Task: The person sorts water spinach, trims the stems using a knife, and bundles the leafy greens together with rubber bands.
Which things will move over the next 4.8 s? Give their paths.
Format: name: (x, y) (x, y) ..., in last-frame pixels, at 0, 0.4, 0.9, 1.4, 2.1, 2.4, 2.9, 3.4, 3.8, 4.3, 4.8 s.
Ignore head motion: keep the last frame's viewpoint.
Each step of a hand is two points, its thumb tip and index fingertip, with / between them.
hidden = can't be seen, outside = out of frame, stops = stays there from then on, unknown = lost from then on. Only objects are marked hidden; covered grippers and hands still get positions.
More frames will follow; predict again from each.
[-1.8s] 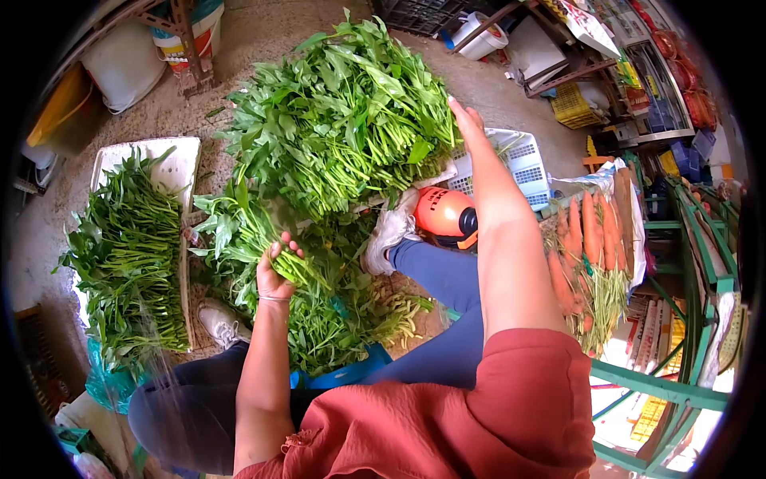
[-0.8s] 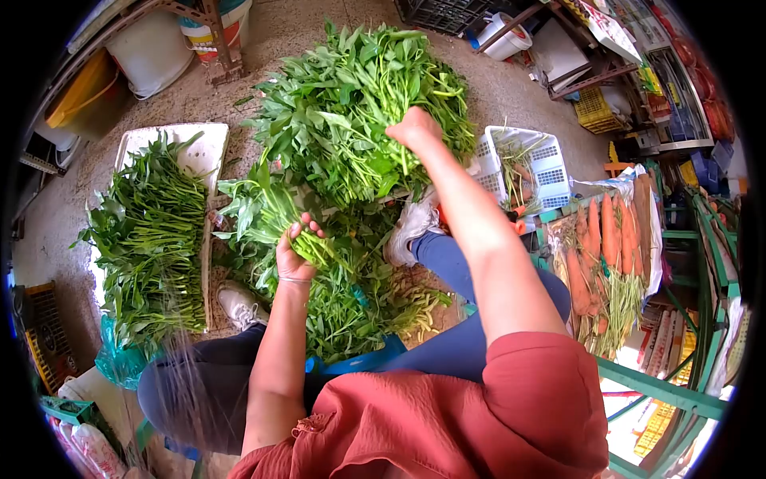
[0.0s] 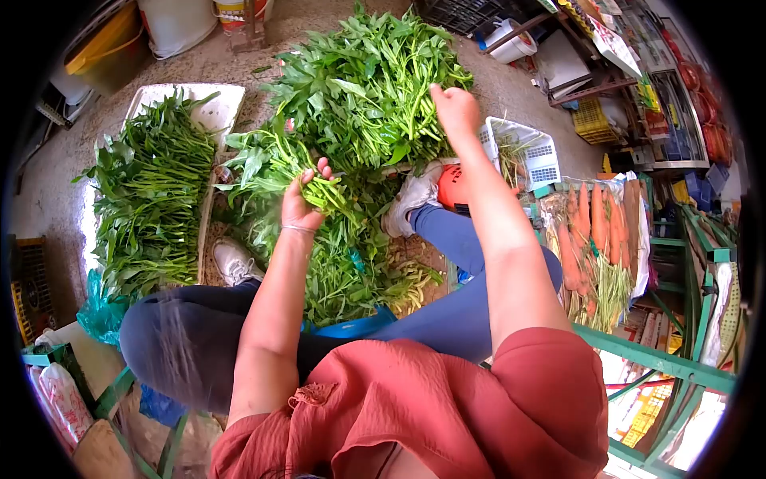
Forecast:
bunch of water spinach: (285, 168) (307, 155) (309, 157) (297, 155) (301, 157) (298, 155) (300, 164) (301, 159) (288, 160) stops
water spinach stem: hidden hidden hidden hidden (401, 78) (380, 79) hidden hidden hidden hidden hidden
left hand: (310, 171)/(313, 168) (332, 171)/(340, 166) (343, 176)/(350, 173) (331, 170)/(339, 160) (328, 173)/(333, 173) (326, 173)/(332, 167) (329, 176)/(336, 176) (331, 181)/(337, 175) (312, 179)/(320, 175) stops
right hand: (433, 88)/(441, 104) (421, 126)/(426, 132) (404, 136)/(407, 141) (380, 156)/(387, 157) (408, 100)/(413, 105) (388, 127)/(397, 126) (353, 202)/(355, 198) (338, 158)/(343, 163) (375, 146)/(388, 151) (448, 73)/(443, 74) (460, 101)/(469, 102)

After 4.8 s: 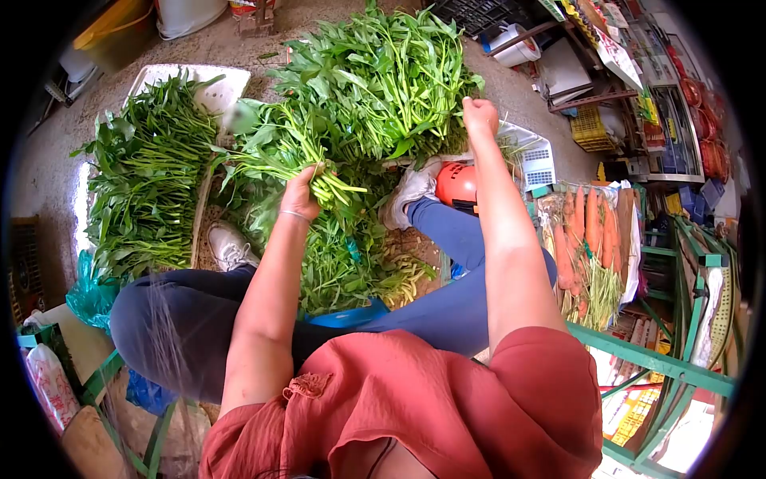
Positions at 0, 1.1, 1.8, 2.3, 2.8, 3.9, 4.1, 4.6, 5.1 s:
bunch of water spinach: (290, 150) (306, 143) (288, 148) (294, 143) (303, 145) (322, 145) (326, 144) (281, 137) (267, 143)
left hand: (318, 164)/(325, 163) (328, 165)/(338, 160) (308, 156)/(322, 148) (316, 162)/(331, 151) (334, 169)/(345, 159) (346, 173)/(350, 171) (356, 175)/(360, 173) (287, 163)/(300, 160) (275, 158)/(288, 155)
right hand: (466, 99)/(474, 101) (342, 130)/(346, 120) (396, 90)/(398, 93) (341, 170)/(341, 159) (335, 142)/(345, 136) (358, 187)/(362, 192) (366, 190)/(367, 197) (383, 220)/(394, 220) (367, 236)/(376, 239)

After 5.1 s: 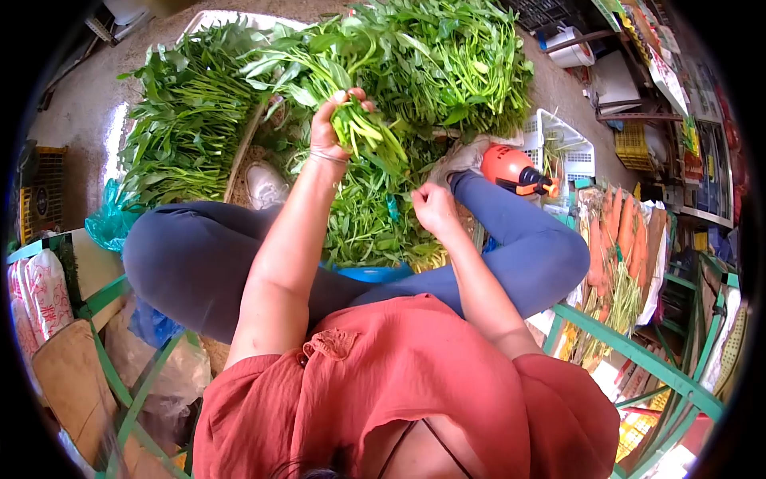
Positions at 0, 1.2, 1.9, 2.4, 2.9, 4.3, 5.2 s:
bunch of water spinach: (333, 78) (345, 98) (331, 88) (347, 84) (349, 88) stops
water spinach stem: hidden hidden hidden (511, 60) (543, 43) hidden hidden
left hand: (338, 93)/(351, 93) (368, 117)/(385, 112) (347, 102)/(361, 99) (362, 103)/(375, 97) (362, 103)/(376, 97) (380, 109)/(389, 108) (357, 106)/(376, 102)
right hand: (413, 191)/(421, 197) (398, 132)/(396, 141) (458, 143)/(467, 153) (499, 76)/(507, 85) (540, 76)/(537, 77) (419, 152)/(421, 146) (415, 163)/(410, 169)

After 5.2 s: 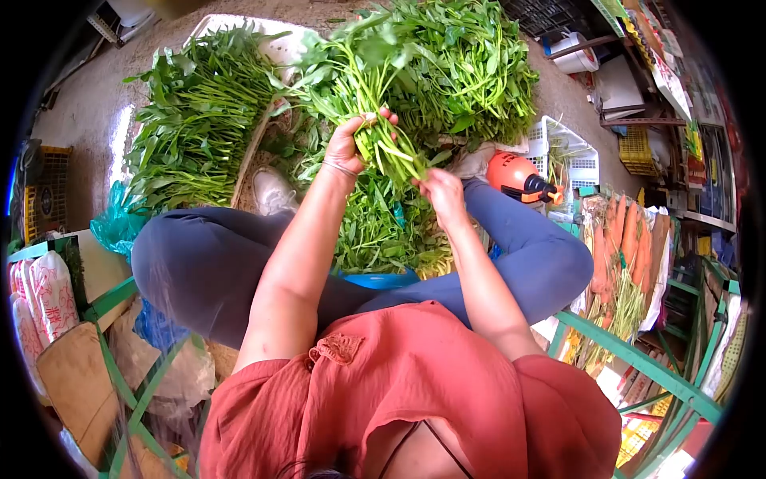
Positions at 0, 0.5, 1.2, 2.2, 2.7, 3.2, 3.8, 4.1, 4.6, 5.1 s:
bunch of water spinach: (361, 93) (361, 100) (371, 95) (383, 96) (381, 94) (357, 99) (356, 96) (363, 94) (371, 89) (363, 91)
water spinach stem: hidden hidden hidden hidden hidden hidden (494, 72) (518, 79) (423, 91) (412, 90)
left hand: (365, 115)/(384, 111) (374, 118)/(398, 109) (387, 120)/(406, 120) (401, 127)/(412, 123) (407, 127)/(421, 120) (378, 116)/(389, 114) (370, 110)/(378, 111) (381, 111)/(393, 108) (385, 107)/(410, 107) (377, 113)/(396, 113)
right hand: (422, 172)/(417, 178) (404, 150)/(400, 160) (407, 139)/(410, 161) (421, 127)/(420, 121) (417, 133)/(416, 130) (421, 166)/(427, 170) (485, 84)/(493, 91) (499, 92)/(502, 97) (420, 126)/(422, 126) (413, 130)/(402, 139)

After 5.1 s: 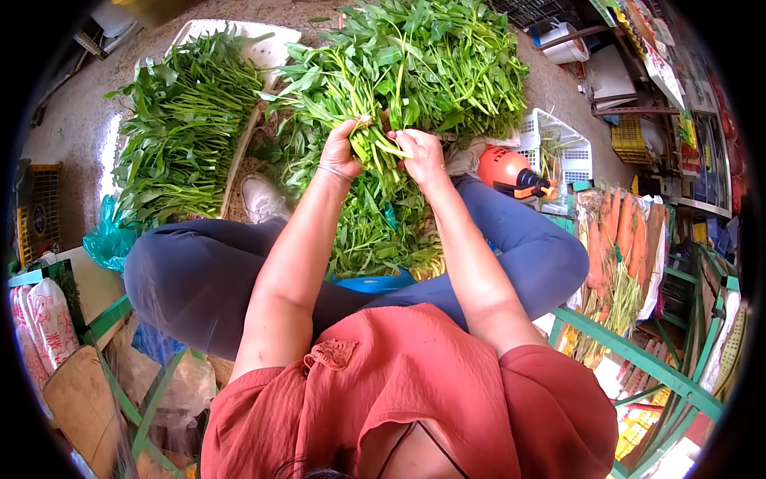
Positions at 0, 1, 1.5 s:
right hand: (401, 132)/(390, 141) (410, 125)/(409, 126) (402, 129)/(408, 126)

